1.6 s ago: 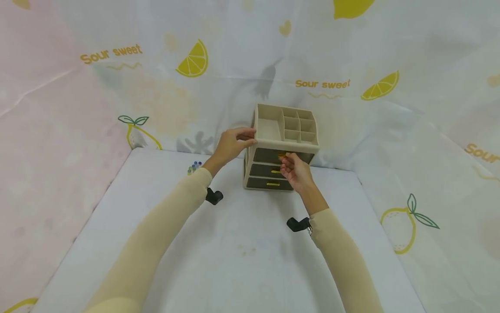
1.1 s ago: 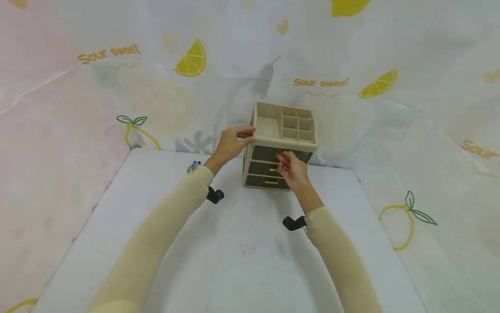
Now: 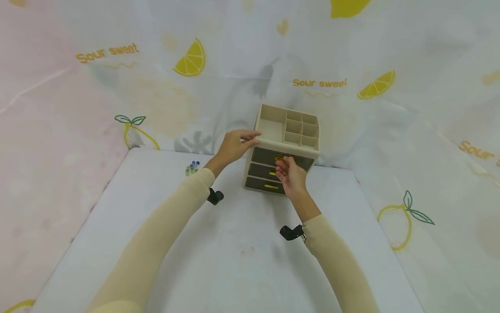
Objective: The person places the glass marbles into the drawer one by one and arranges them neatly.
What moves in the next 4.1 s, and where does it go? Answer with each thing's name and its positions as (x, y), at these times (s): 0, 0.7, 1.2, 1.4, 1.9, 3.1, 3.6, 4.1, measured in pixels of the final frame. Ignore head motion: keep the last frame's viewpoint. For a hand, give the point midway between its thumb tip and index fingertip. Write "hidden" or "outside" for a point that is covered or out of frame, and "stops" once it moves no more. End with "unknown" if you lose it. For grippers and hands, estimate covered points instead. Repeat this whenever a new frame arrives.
translucent gray drawer with yellow handle: (280, 159) (282, 161) (282, 165) (282, 167) (282, 171) (283, 179) stops
right hand: (280, 158) (280, 163) (280, 169) (280, 172) (279, 180) (278, 195) (280, 203) (323, 149)

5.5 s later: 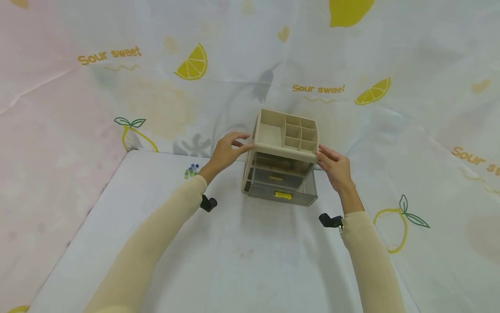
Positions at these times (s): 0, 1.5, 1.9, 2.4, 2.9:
left hand: (246, 141) (182, 174) stops

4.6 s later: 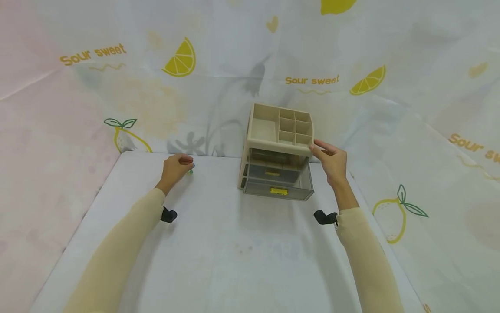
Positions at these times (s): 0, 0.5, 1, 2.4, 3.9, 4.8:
yellow-green glass marble: (192, 163) (208, 158) (224, 151) (261, 157) (271, 178) (269, 182)
left hand: (188, 163) (203, 157) (219, 149) (257, 157) (265, 180) (262, 183)

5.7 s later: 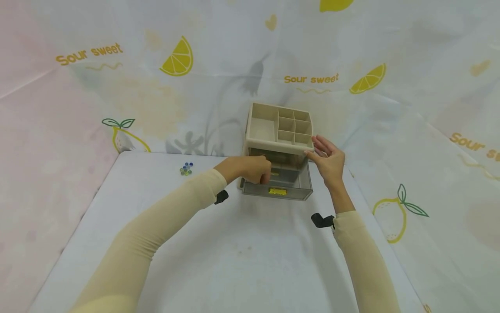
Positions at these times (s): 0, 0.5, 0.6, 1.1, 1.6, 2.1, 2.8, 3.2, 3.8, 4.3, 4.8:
left hand: (252, 177) (254, 183) (259, 183) (265, 176) (240, 152) (208, 155) (183, 171) (179, 173) stops

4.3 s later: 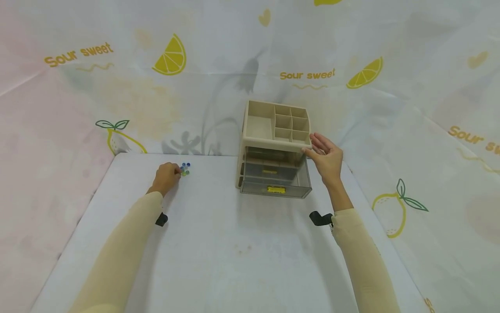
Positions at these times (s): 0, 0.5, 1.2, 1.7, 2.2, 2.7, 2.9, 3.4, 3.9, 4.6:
green glass marble: (179, 171) (178, 171) (182, 172) (189, 173) (194, 169) (200, 166) (204, 165) (214, 160) (229, 160) (252, 160)
left hand: (175, 174) (173, 173) (176, 173) (183, 174) (188, 169) (194, 167) (198, 166) (207, 162) (222, 161) (244, 159)

